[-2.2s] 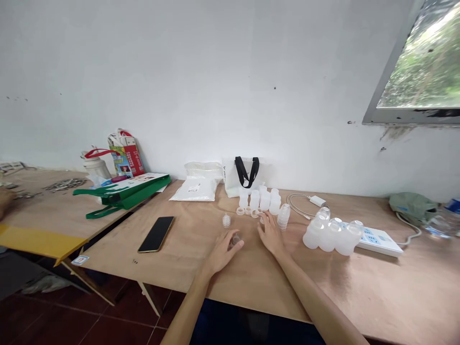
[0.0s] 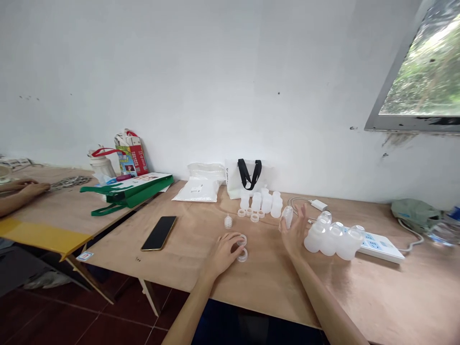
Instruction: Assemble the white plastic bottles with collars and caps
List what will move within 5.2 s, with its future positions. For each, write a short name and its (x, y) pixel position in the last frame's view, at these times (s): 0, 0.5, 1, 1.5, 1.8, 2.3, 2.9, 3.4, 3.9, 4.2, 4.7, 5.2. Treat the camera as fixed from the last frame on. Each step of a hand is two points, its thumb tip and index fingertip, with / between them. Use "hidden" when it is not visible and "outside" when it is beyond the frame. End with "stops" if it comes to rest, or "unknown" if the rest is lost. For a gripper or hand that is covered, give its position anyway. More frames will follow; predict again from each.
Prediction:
white plastic bottle: (277, 207) (277, 207) (277, 207) (277, 207) (277, 207) (277, 207) (278, 197) (260, 249) stops
white plastic bottle: (276, 196) (276, 196) (276, 196) (276, 196) (276, 196) (276, 197) (276, 188) (258, 234) stops
clear dome cap: (288, 212) (291, 209) (279, 232) (281, 261) (280, 264) (280, 264) (280, 264) (280, 264) (280, 264) (280, 264) (280, 262) (277, 258)
clear dome cap: hidden (290, 213) (277, 238) (277, 244) stops
left hand: (243, 246)/(246, 243) (242, 246)/(244, 244) (243, 245)/(245, 245) (243, 246)/(244, 246) (242, 245)/(244, 246) (242, 246)/(243, 244) (242, 246)/(243, 244) (242, 243)/(245, 242) (218, 234)/(225, 233) (220, 239)/(227, 238) stops
right hand: (285, 217)/(296, 205) (287, 214)/(297, 206) (277, 238)/(282, 223) (282, 266)/(282, 246) (289, 237)/(282, 228) (277, 196)/(278, 191) (282, 193)/(279, 191) (264, 242)/(261, 239) (280, 229)/(273, 228) (285, 248)/(278, 237) (282, 267)/(283, 256) (288, 261)/(286, 258)

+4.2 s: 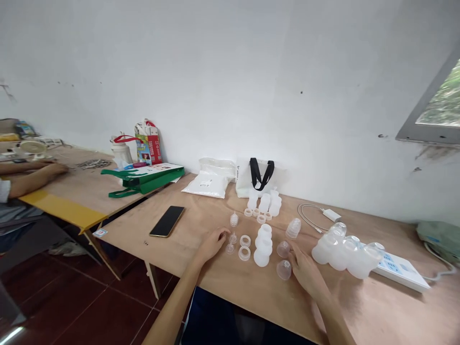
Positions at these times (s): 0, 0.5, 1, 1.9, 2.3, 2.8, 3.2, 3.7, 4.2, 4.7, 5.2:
left hand: (224, 235)/(232, 235) (226, 235)/(230, 236) (227, 235)/(231, 237) (227, 235)/(230, 237) (227, 234)/(230, 237) (227, 233)/(229, 234) (235, 247)/(229, 249) (233, 256)/(236, 250) (240, 256)/(242, 253) (241, 254)/(244, 247) (240, 254)/(242, 250)
right hand: (290, 254)/(283, 241) (286, 272)/(288, 262) (293, 268)/(291, 264) (291, 262)/(287, 264) (292, 263)/(287, 263) (292, 262)/(287, 263) (295, 257)/(289, 257) (277, 264)/(272, 271) (256, 270)/(248, 259) (257, 266)/(250, 256) (255, 268)/(249, 261)

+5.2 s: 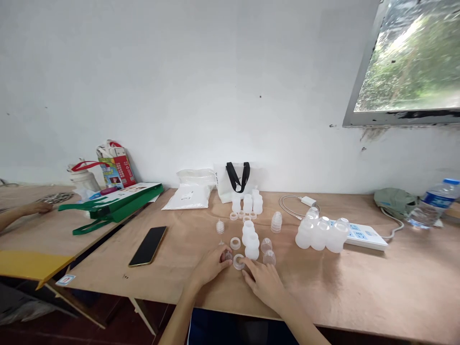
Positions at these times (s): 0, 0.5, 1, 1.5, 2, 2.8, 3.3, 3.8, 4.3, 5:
white screw collar: (239, 262) (240, 262) (243, 260) (241, 260) (250, 254) (251, 255) (254, 257) stops
clear silicone nipple: (227, 255) (222, 251) (231, 262) (234, 256) (248, 255) (250, 255) stops
left hand: (230, 262)/(232, 257) (230, 253)/(229, 256) (244, 267)/(239, 269) (245, 261)/(241, 259) (252, 269)/(252, 254) (248, 252)/(248, 259) (254, 259)/(252, 267) (250, 255)/(247, 264) stops
right hand: (246, 271)/(240, 266) (242, 271)/(240, 274) (246, 264)/(242, 255) (239, 274)/(235, 251) (249, 259)/(242, 250) (253, 254)/(258, 257) (255, 255)/(262, 258) (250, 258)/(252, 254) (250, 257)/(252, 255) (253, 253)/(248, 253)

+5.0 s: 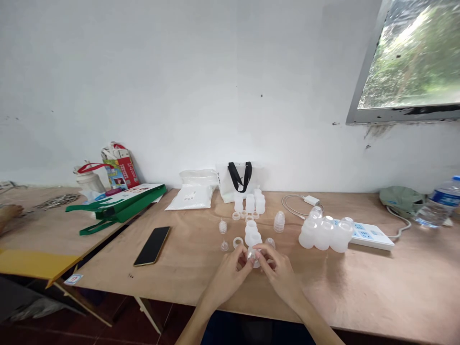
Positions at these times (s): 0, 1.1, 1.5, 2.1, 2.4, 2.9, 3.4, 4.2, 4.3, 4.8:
white screw collar: (254, 259) (256, 259) (258, 261) (259, 259) (258, 263) (263, 266) (255, 262) (259, 264) (259, 265) (263, 260)
left hand: (256, 256)/(251, 266) (255, 258)/(253, 268) (254, 265)/(250, 275) (253, 264)/(250, 273) (253, 267)/(252, 275) (257, 273)/(258, 271) (251, 259)/(246, 269) (255, 261)/(250, 274) (254, 261)/(251, 275) (262, 265)/(260, 271)
right hand: (256, 253)/(251, 253) (256, 258)/(253, 258) (259, 262)/(257, 266) (260, 261)/(255, 261) (259, 266)/(250, 270) (266, 273)/(247, 264) (257, 260)/(250, 254) (258, 262)/(252, 260) (259, 262)/(252, 262) (262, 259)/(257, 259)

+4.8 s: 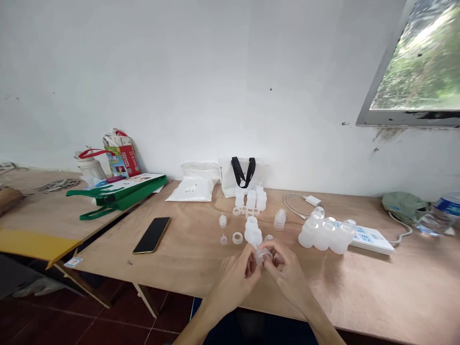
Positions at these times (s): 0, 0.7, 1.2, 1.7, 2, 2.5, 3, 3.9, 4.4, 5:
white plastic bottle: (254, 238) (254, 238) (254, 238) (255, 242) (256, 244) (257, 249) (254, 251) (241, 257) (246, 255) (247, 254)
white screw collar: (263, 257) (261, 256) (261, 262) (274, 232) (265, 239) (265, 244) (267, 244) (260, 251) (264, 254) (264, 252)
clear silicone nipple: (261, 257) (260, 255) (257, 257) (278, 233) (270, 241) (271, 242) (272, 244) (270, 250) (269, 253) hidden
left hand: (262, 262)/(259, 267) (256, 255)/(258, 260) (257, 254)/(259, 260) (254, 252)/(253, 230) (259, 256)/(254, 232) (263, 257)/(256, 239) (260, 260)/(257, 234) (249, 255)/(251, 247) (255, 261)/(254, 245) (255, 261)/(254, 243)
right hand: (261, 255)/(257, 256) (264, 250)/(254, 241) (266, 253)/(253, 249) (283, 232)/(275, 227) (272, 237)/(264, 232) (270, 240)/(262, 238) (274, 244)/(268, 235) (269, 252)/(262, 252) (269, 239)/(275, 263) (269, 246)/(271, 261)

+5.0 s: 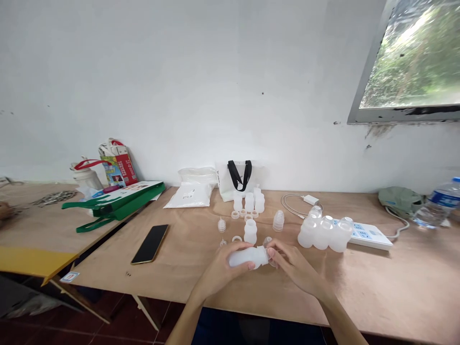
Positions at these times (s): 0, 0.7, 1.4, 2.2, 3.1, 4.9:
white plastic bottle: (246, 258) (248, 257) (246, 257) (238, 242) (247, 254) (252, 258)
white screw collar: (263, 255) (264, 252) (263, 252) (250, 232) (263, 249) (268, 252)
clear dome cap: hidden hidden hidden (275, 257) (272, 246) (277, 249)
clear silicone nipple: hidden hidden hidden (252, 224) (270, 246) (275, 249)
left hand: (255, 264)/(254, 247) (257, 267)/(256, 247) (257, 268)/(255, 247) (244, 246)/(240, 232) (253, 264)/(251, 243) (261, 266)/(257, 251)
right hand: (268, 248)/(271, 263) (268, 245)/(276, 265) (267, 245)/(274, 263) (276, 251)/(276, 254) (277, 247)/(274, 243) (262, 263)/(262, 248)

